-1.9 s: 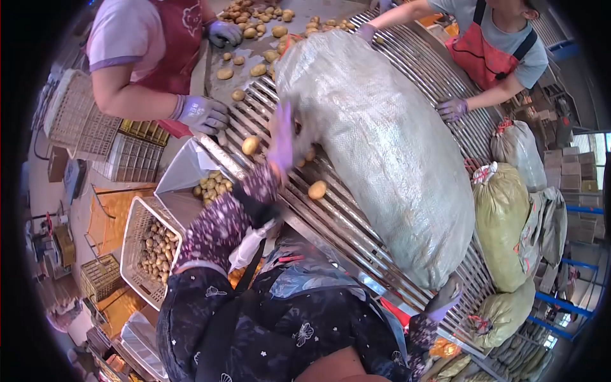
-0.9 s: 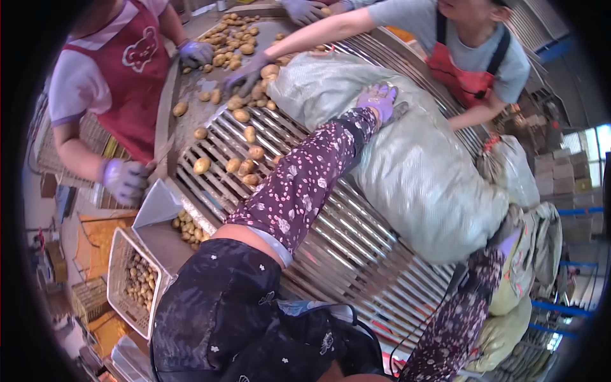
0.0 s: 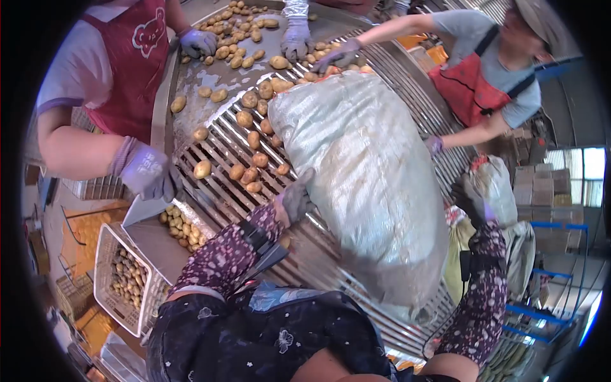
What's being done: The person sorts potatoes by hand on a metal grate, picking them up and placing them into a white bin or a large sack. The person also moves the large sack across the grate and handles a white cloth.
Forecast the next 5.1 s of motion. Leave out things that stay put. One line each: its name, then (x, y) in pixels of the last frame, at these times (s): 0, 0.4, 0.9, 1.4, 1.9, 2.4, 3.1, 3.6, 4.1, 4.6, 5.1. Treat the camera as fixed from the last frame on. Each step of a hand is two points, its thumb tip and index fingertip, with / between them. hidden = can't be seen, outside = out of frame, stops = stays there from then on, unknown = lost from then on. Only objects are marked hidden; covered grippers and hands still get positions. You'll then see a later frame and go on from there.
large pale woven sack: (368, 181) (359, 165) (355, 173) (355, 176) (371, 202) (412, 298) (451, 316) (455, 332) (451, 336) (439, 315) (433, 341)
left hand: (311, 170)/(325, 177) (316, 179)/(331, 186) (318, 182)/(337, 190) (316, 177)/(339, 185) (323, 227)/(331, 210) (389, 296)/(404, 281) (453, 340)/(452, 330) (482, 325)/(486, 317) (478, 320)/(486, 316) (352, 291)/(359, 272) (242, 142)/(238, 130)
right hand: (465, 181)/(456, 180) (417, 149)/(411, 154) (418, 169)/(413, 174) (416, 168)/(410, 173) (432, 213)/(425, 202) (480, 288)/(465, 273) (455, 351)/(458, 337) (458, 371)/(463, 356) (459, 364)/(468, 356) (458, 358)/(462, 352) (472, 376)/(484, 359)

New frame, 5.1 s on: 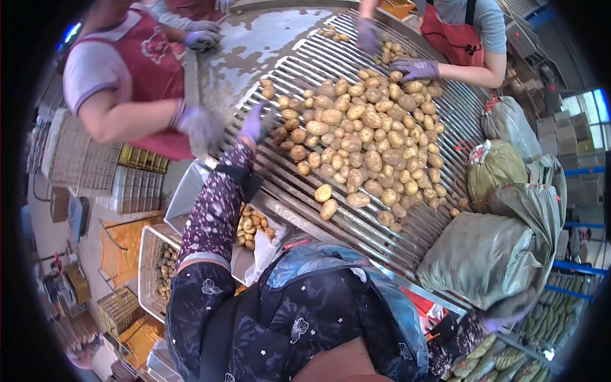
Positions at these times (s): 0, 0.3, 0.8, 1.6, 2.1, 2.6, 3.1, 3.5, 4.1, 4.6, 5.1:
large pale woven sack: (487, 253) (498, 210) stops
oval tan potato: hidden hidden hidden (323, 152) (318, 158) (229, 218) hidden hidden hidden hidden hidden
oblong tan potato: hidden hidden hidden hidden hidden hidden (301, 151) (297, 154) (290, 190) hidden hidden
small tan potato: hidden hidden hidden hidden hidden hidden hidden (304, 95) (294, 167) hidden hidden
left hand: (272, 113)/(267, 105) (277, 79)/(267, 72) (303, 106)/(303, 102) (316, 131)/(335, 134) (305, 133)/(331, 140) (238, 202)/(237, 205) (288, 145)/(307, 144) (274, 137)/(296, 131) (280, 157)/(305, 160) (245, 173)/(250, 170) (319, 193)/(317, 176)
right hand: (534, 290)/(542, 272) (411, 182)/(410, 169) (365, 135)/(369, 124) (349, 136)/(349, 125) (348, 132)/(353, 118) (348, 150)/(348, 142) (308, 149)/(300, 141) (310, 110)/(306, 97) (298, 171)/(294, 157) (349, 177)/(352, 171) (323, 136)/(322, 125)

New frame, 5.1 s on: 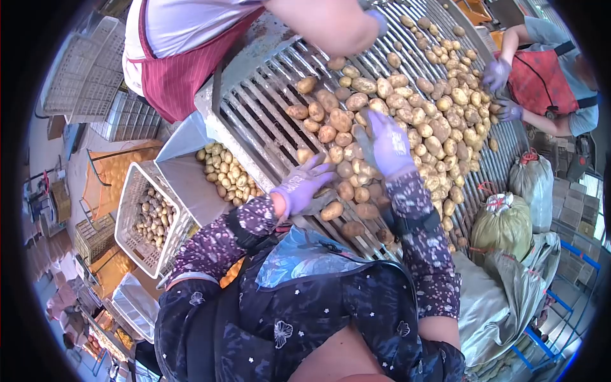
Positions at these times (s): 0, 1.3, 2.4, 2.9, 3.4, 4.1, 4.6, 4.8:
round yellow potato: hidden hidden hidden hidden (363, 193) (349, 195) (225, 205) hidden
large pale yellow potato: hidden hidden hidden hidden hidden (413, 190) (241, 193) hidden
left hand: (330, 197)/(334, 175) (331, 107)/(333, 88) (345, 177)/(353, 149) (339, 196)/(344, 183) (369, 173)/(383, 187) (353, 161)/(373, 175) (240, 185)/(250, 173) (229, 157)/(242, 146)
right hand: (359, 136)/(361, 122) (373, 109)/(377, 101) (383, 190)/(384, 175) (366, 206)/(371, 194) (368, 208)/(384, 186) (443, 198)/(418, 176) (395, 200)/(404, 188) (416, 194)/(423, 192)

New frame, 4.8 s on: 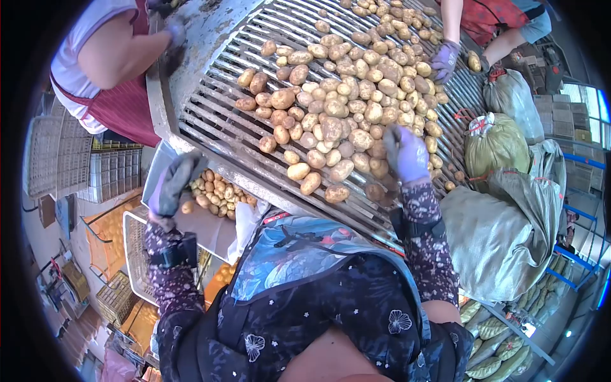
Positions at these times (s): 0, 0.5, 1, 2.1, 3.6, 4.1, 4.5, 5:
mottled yellow potato: hidden (375, 116) (336, 141) hidden hidden hidden hidden hidden
mottled oblong potato: (341, 170) (341, 170) (341, 170) (341, 170) (326, 178) hidden hidden hidden
oval yellow potato: hidden hidden hidden hidden hidden (294, 172) (315, 167) hidden
left hand: (189, 162)/(201, 151) (321, 124)/(342, 131) (311, 117)/(343, 123) (245, 181)/(252, 183) (284, 158)/(306, 155) (256, 150)/(259, 141) (286, 162)/(290, 150) (234, 176)/(245, 175)
right hand: (383, 137)/(391, 133) (368, 119)/(376, 111) (358, 146)/(361, 125) (397, 139)/(400, 125) (342, 182)/(322, 163) (296, 178)/(293, 167) (315, 179)/(308, 158) (333, 178)/(329, 153)

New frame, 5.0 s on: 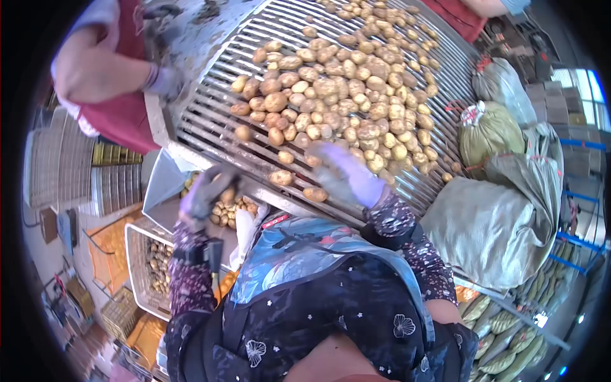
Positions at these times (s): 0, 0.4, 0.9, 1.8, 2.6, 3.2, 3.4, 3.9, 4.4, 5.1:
oval brown potato: hidden hidden hidden (319, 157) (273, 163) hidden hidden hidden hidden hidden
left hand: (229, 176)/(240, 176) (286, 149)/(291, 140) (333, 147)/(340, 143) (323, 150)/(330, 149) (269, 155)/(287, 154) (164, 201)/(164, 192) (235, 152)/(233, 138) (290, 178)/(293, 156) (280, 186)/(279, 171) (282, 184)/(283, 173)
right hand: (327, 173)/(321, 148) (357, 156)/(361, 134) (350, 109)/(356, 103) (422, 92)/(422, 90) (339, 129)/(332, 112) (338, 138)/(338, 122) (337, 167)/(344, 146) (335, 171)/(341, 147) (339, 169)/(344, 148) (340, 168)/(344, 148)

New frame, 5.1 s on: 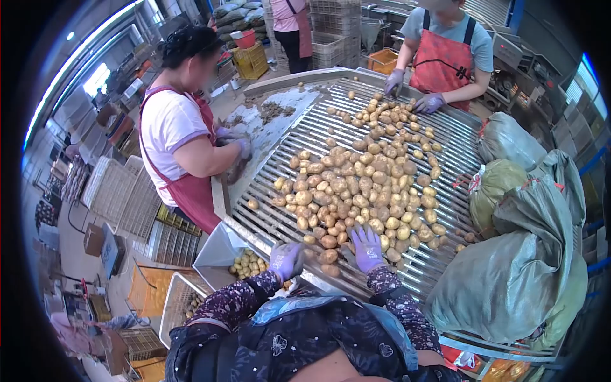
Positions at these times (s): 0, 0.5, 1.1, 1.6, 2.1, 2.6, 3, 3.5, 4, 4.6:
mottled round potato: hidden hidden hidden hidden (366, 159) (344, 169) hidden hidden hidden hidden
long brown potato: hidden hidden hidden hidden hidden (305, 209) (295, 226) hidden hidden hidden
left hand: (301, 255)/(303, 247) (301, 253)/(302, 246) (317, 233)/(315, 219) (315, 194)/(309, 176) (316, 220)/(313, 202) (312, 206)/(316, 200) (288, 215)/(302, 215) (298, 220)/(300, 217) (325, 209)/(331, 209) (316, 215)/(325, 216)
right hand: (349, 246)/(353, 230) (350, 246)/(353, 229) (348, 236)/(352, 224) (326, 198)/(335, 185) (362, 165)/(367, 158) (357, 159)/(342, 160) (322, 228)/(318, 213) (352, 197)/(358, 188) (361, 186)/(358, 176) (354, 185)/(354, 178)

